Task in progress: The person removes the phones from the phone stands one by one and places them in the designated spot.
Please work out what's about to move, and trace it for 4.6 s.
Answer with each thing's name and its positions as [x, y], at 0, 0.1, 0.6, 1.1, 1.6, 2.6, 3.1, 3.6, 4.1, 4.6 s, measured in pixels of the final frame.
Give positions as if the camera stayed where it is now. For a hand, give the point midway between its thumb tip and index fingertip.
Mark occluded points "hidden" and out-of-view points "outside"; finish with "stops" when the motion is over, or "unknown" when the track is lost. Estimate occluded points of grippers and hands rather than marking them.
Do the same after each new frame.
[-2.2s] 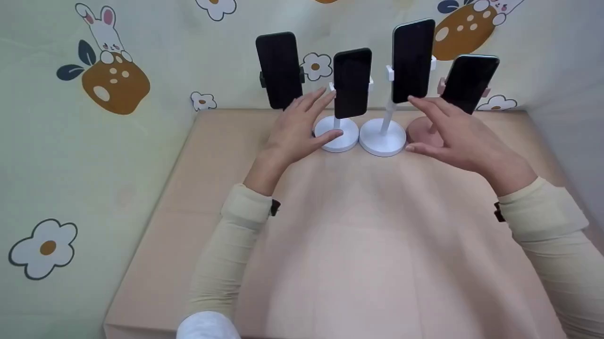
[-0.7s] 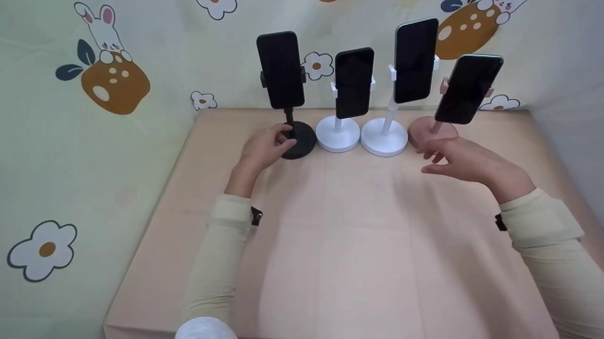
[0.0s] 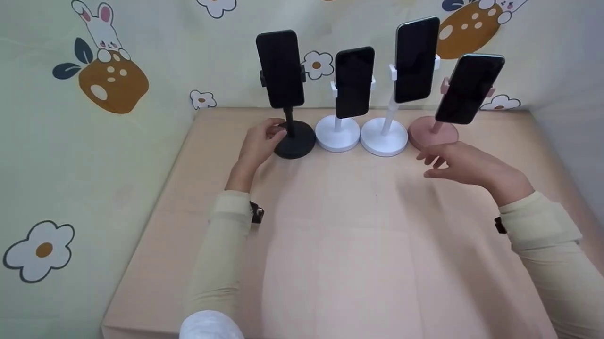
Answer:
black smartphone: [280, 69] [280, 69] [280, 69] [280, 69] [279, 69] [279, 70] [280, 71] [281, 73] [288, 76] [295, 74]
left hand: [281, 128] [281, 128] [280, 120] [281, 115] [288, 113] [288, 108] [288, 107] [283, 107] [280, 113] [285, 117]

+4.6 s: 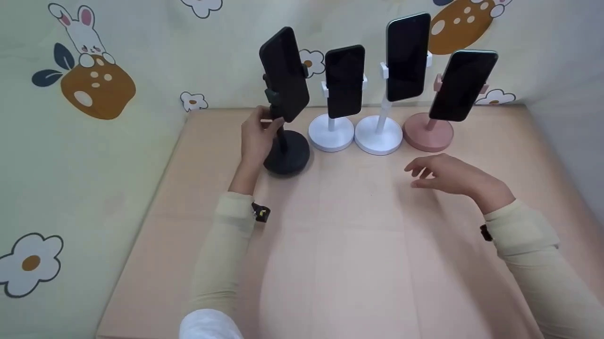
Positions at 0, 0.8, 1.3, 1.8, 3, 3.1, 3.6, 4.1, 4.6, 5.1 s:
black phone stand: [279, 129] [295, 135] [306, 140] [309, 140] [301, 142] stops
black smartphone: [285, 74] [311, 86] [329, 91] [334, 95] [320, 95] stops
left hand: [276, 118] [294, 131] [307, 138] [309, 142] [301, 144] stops

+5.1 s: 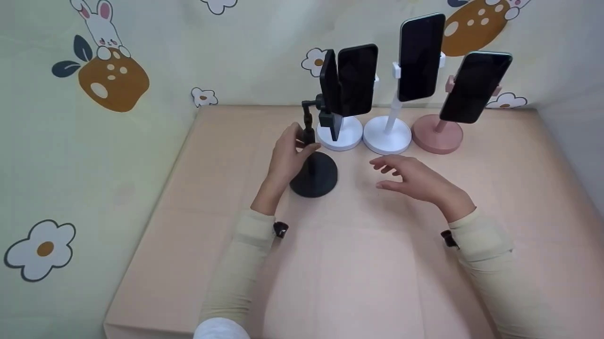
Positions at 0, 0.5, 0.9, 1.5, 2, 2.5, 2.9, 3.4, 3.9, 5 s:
right hand: [370, 177] [365, 175] [364, 172] [360, 166] [357, 162] [353, 155] [351, 151] [347, 147] [344, 141] [339, 128]

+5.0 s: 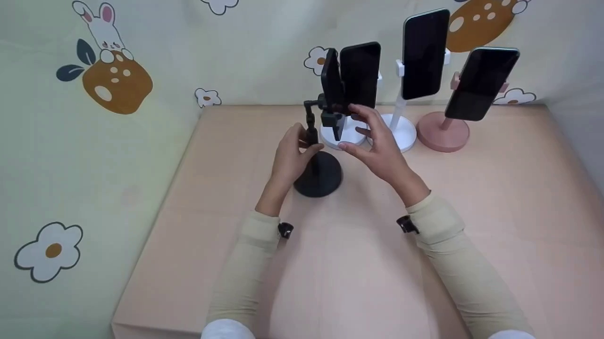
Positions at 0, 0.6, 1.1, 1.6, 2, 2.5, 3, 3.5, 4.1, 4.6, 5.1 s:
right hand: [342, 127] [337, 124] [335, 120] stops

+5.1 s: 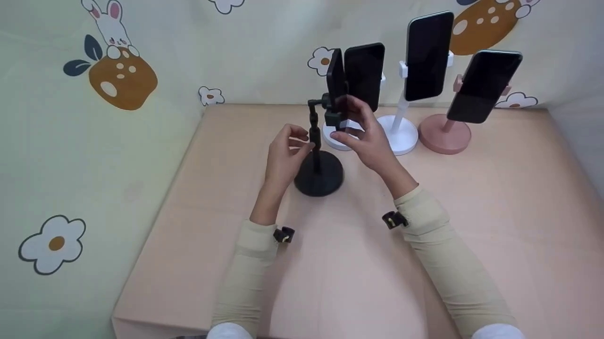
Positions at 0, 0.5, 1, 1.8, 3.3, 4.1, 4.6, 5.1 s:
left hand: [306, 141] [308, 138] [313, 133] [328, 123] stops

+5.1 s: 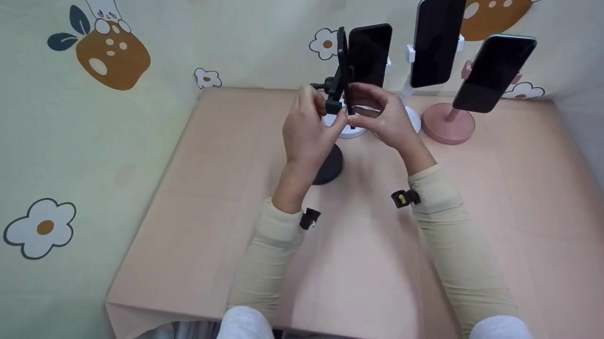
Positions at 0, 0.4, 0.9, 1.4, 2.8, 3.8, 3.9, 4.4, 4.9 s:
black smartphone: [345, 73] [346, 73] [347, 74] [346, 77] [359, 88] [368, 94] [368, 95] [373, 98] [377, 101]
left hand: [329, 109] [329, 108] [328, 106] [330, 103] [328, 99] [311, 110] [312, 114] [314, 120] [314, 121]
right hand: [344, 104] [344, 104] [345, 105] [345, 108] [356, 113] [365, 118] [365, 119] [369, 121] [373, 124]

